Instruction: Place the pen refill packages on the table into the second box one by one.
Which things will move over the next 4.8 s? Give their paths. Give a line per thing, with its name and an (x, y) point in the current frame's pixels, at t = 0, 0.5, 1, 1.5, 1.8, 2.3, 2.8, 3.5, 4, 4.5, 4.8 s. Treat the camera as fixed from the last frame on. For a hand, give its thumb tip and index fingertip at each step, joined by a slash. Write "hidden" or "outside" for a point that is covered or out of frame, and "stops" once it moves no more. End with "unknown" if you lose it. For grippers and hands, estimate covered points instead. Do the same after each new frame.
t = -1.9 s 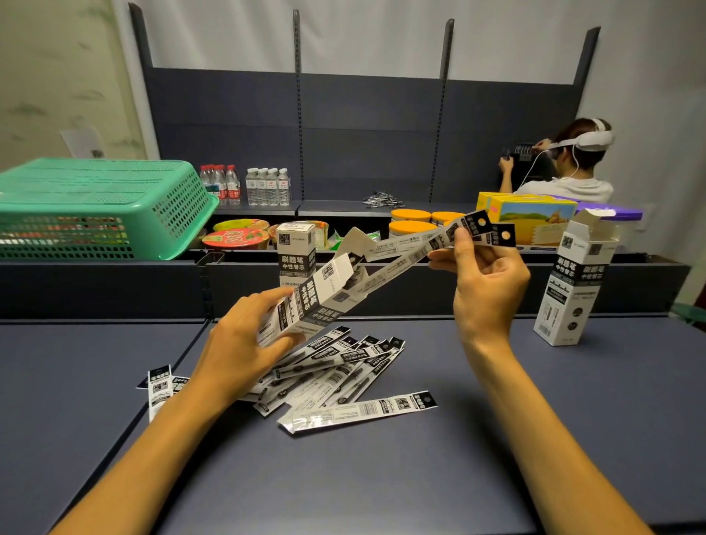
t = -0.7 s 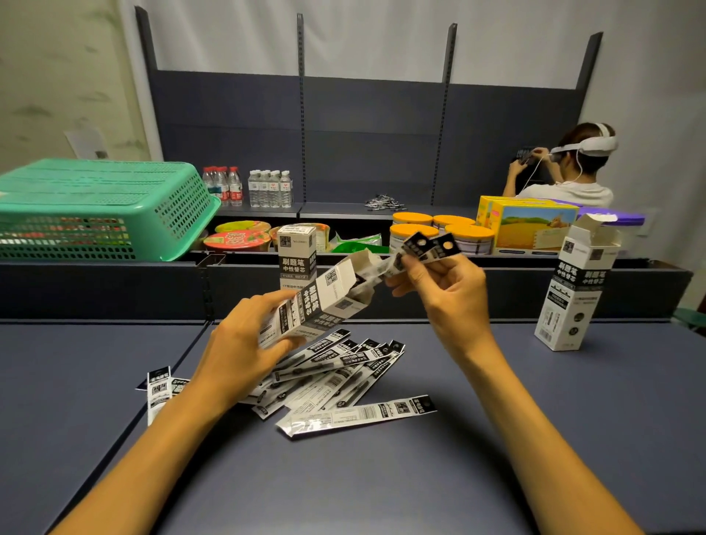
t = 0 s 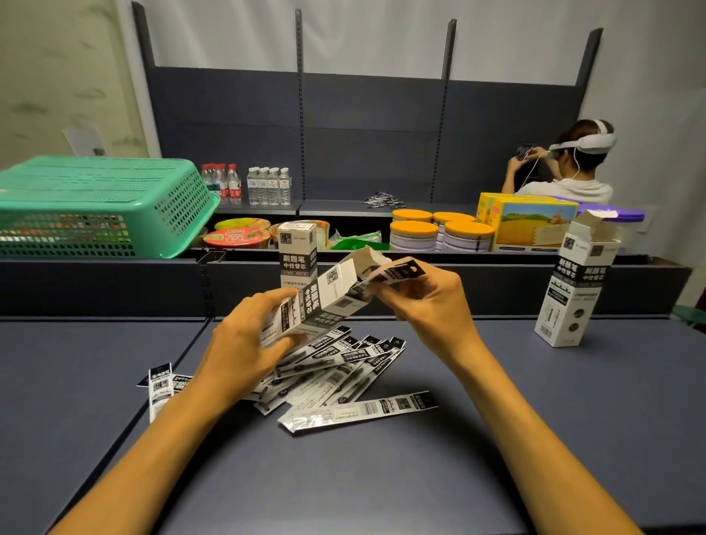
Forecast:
white and black pen refill box: (320, 300) (317, 309) (317, 309) (314, 305) (316, 311) (313, 296) (305, 295) stops
bunch of pen refill packages: (392, 272) (378, 289) (370, 302) hidden hidden hidden hidden hidden hidden hidden hidden
bunch of pen refill packages: (325, 362) (325, 362) (325, 362) (325, 362) (325, 362) (325, 362) (325, 362) (322, 363) (309, 368) (304, 358) (317, 347)
left hand: (299, 341)/(294, 290) (303, 344)/(299, 293) (305, 344)/(302, 292) (301, 343)/(300, 290) (300, 348)/(297, 293) (299, 337)/(294, 284) (291, 333)/(280, 284) stops
right hand: (372, 286)/(371, 269) (365, 298)/(356, 279) (361, 299)/(344, 293) (351, 309)/(343, 291) (349, 314)/(339, 301) (347, 306)/(340, 278) (368, 358)/(365, 340) (355, 360)/(342, 344) (344, 364)/(331, 354) (340, 348)/(336, 344) (366, 334)/(348, 325)

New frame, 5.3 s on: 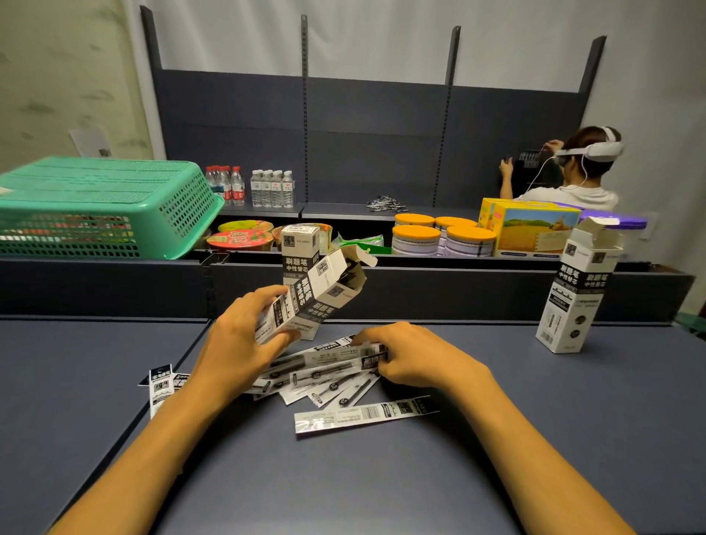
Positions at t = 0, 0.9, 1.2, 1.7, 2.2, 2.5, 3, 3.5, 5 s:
white and black pen refill box: (310, 297) (306, 295) (305, 298) (307, 303) (316, 308) (318, 308) (320, 310) (317, 306) (316, 296)
bunch of pen refill packages: (329, 357) (420, 270) (404, 277) (381, 286) (364, 298) (377, 296) (373, 299) hidden hidden
left hand: (296, 335)/(288, 287) (290, 331)/(282, 284) (290, 331)/(283, 286) (293, 336)/(288, 289) (301, 342)/(298, 293) (301, 342)/(297, 293) (303, 343)/(302, 295) (300, 340)/(298, 292) (304, 333)/(292, 286)
right hand: (379, 359)/(349, 343) (445, 283)/(439, 269) (434, 283)/(427, 271) (410, 287)/(402, 277) (365, 317)/(355, 300) (375, 299)/(370, 291) (369, 304)/(358, 296) (351, 302)/(341, 311) (378, 371)/(364, 358)

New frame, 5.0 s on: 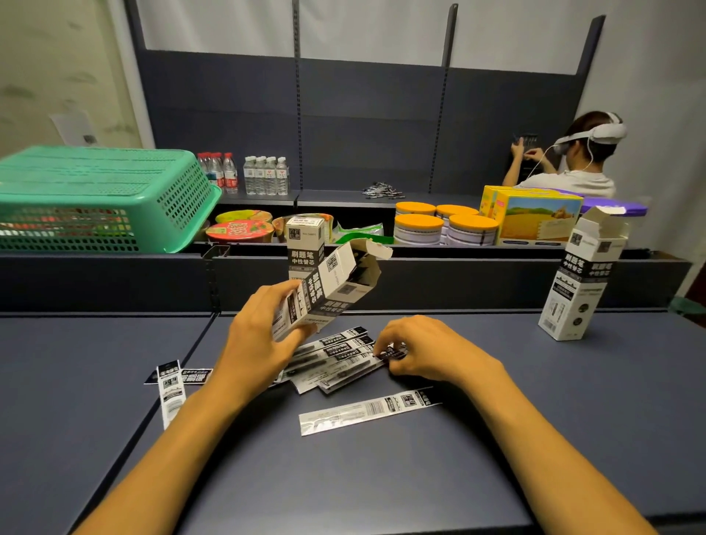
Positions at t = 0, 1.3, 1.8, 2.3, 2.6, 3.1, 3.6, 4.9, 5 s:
bunch of pen refill packages: (359, 370) (336, 360) (389, 313) (395, 276) (376, 277) (383, 271) (380, 282) (371, 292) (372, 295)
right hand: (386, 362)/(372, 350) (375, 352)/(374, 348) (415, 318)/(405, 315) (429, 275)/(421, 264) (389, 284)/(376, 272) (407, 272)/(402, 261) (376, 288)/(375, 274) (367, 297)/(355, 288) (363, 298)/(351, 300)

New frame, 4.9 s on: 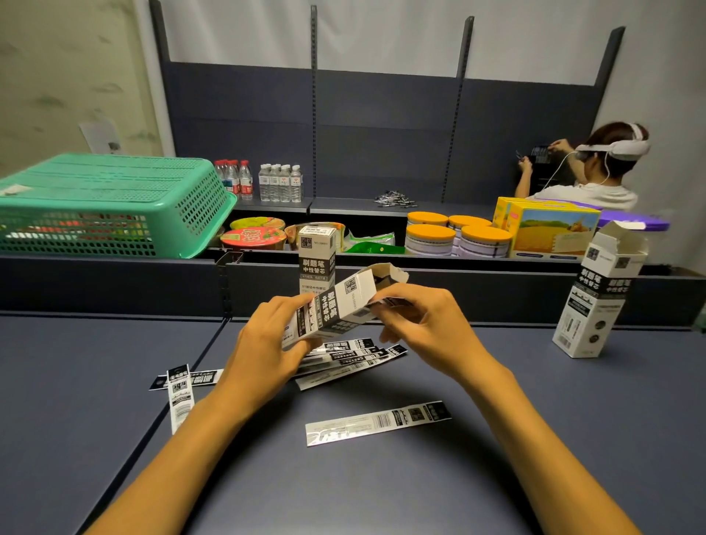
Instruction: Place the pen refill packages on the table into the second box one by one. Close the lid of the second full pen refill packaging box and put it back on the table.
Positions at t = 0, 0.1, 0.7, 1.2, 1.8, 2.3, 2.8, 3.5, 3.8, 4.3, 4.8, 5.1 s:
white and black pen refill box: (335, 309) (334, 310) (335, 307) (333, 304) (337, 311) (325, 291) (389, 290) (462, 283) (464, 285) stops
left hand: (310, 341)/(310, 294) (310, 342)/(312, 296) (316, 340)/(315, 292) (316, 339)/(313, 292) (316, 342)/(318, 294) (319, 322)/(306, 281) (392, 313)/(379, 288) (469, 283)/(450, 263) (461, 224)/(466, 231) (466, 233)/(469, 231) (466, 229)/(475, 232) (470, 226)/(477, 225)
right hand: (377, 307)/(365, 299) (373, 309)/(361, 310) (366, 311)/(361, 288) (371, 313)/(375, 303) (342, 334)/(342, 289) (401, 294)/(397, 284) (455, 321)/(466, 296) (501, 235)/(486, 241) (484, 225)/(474, 233) (483, 228)/(476, 214) (486, 225)/(476, 222) (485, 229)/(475, 224)

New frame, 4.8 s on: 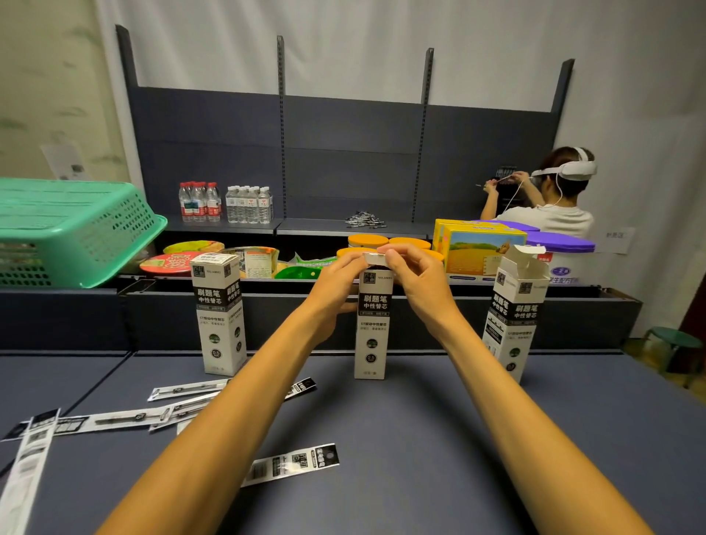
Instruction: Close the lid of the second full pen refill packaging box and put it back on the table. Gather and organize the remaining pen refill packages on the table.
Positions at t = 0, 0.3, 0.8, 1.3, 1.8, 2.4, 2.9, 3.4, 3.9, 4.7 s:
left hand: (370, 255)/(381, 258) (371, 253)/(383, 251) (369, 261)/(379, 250) (368, 250)/(378, 253) (370, 254)/(381, 252) (374, 258)/(384, 253) (374, 268)/(389, 257) (368, 258)/(374, 239) (350, 297)/(338, 273) outside
right hand: (389, 251)/(379, 248) (387, 255)/(378, 250) (389, 254)/(379, 252) (386, 250)/(385, 249) (388, 257)/(387, 253) (388, 256)/(382, 252) (394, 270)/(385, 265) (390, 257)/(391, 251) (402, 307)/(413, 289) (133, 476)/(170, 410)

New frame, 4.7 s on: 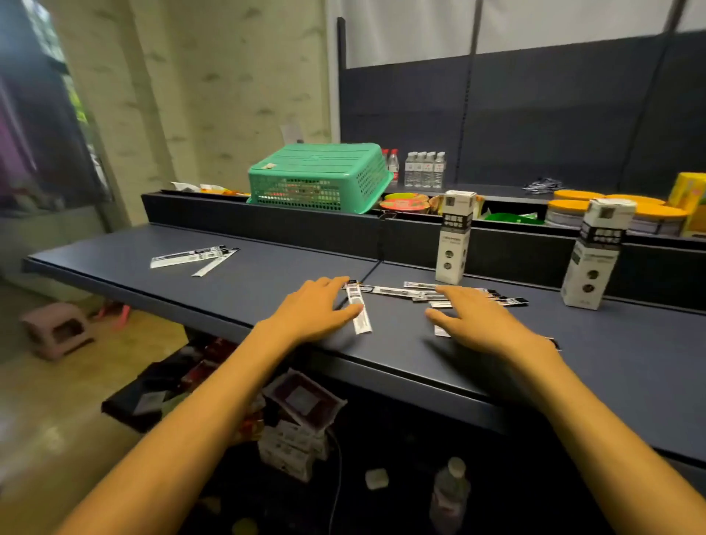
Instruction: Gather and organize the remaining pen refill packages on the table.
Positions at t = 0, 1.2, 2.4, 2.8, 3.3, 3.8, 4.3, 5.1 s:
bunch of pen refill packages: (196, 259) (174, 252) (184, 262) (247, 277) (345, 299) (382, 295) (452, 315) (592, 338)
single pen refill package: (496, 338) (496, 338) (496, 338) (496, 338) (496, 338) (496, 338) (524, 336) hidden
single pen refill package: (357, 308) (357, 308) (357, 308) (357, 308) (357, 308) (428, 327) (482, 354) (596, 379)
single pen refill package: (392, 291) (392, 291) (392, 291) (392, 291) (420, 296) (425, 293) (469, 307) (557, 318)
small pile of pen refill packages: (458, 295) (458, 295) (458, 295) (458, 295) (458, 295) (458, 293) (488, 297) (556, 307)
left hand: (360, 302)/(347, 272) (223, 261)/(211, 256) (221, 269)/(230, 264) (293, 284)/(297, 277) (382, 301)/(369, 291) (426, 309)/(399, 275) (484, 335)/(451, 298) (576, 336)/(510, 300)
right hand: (426, 309)/(434, 285) (258, 241)/(275, 228) (295, 281)/(318, 262) (377, 304)/(401, 275) (511, 332)/(528, 300) (505, 288)/(516, 265) (555, 293)/(560, 269) (674, 309)/(670, 281)

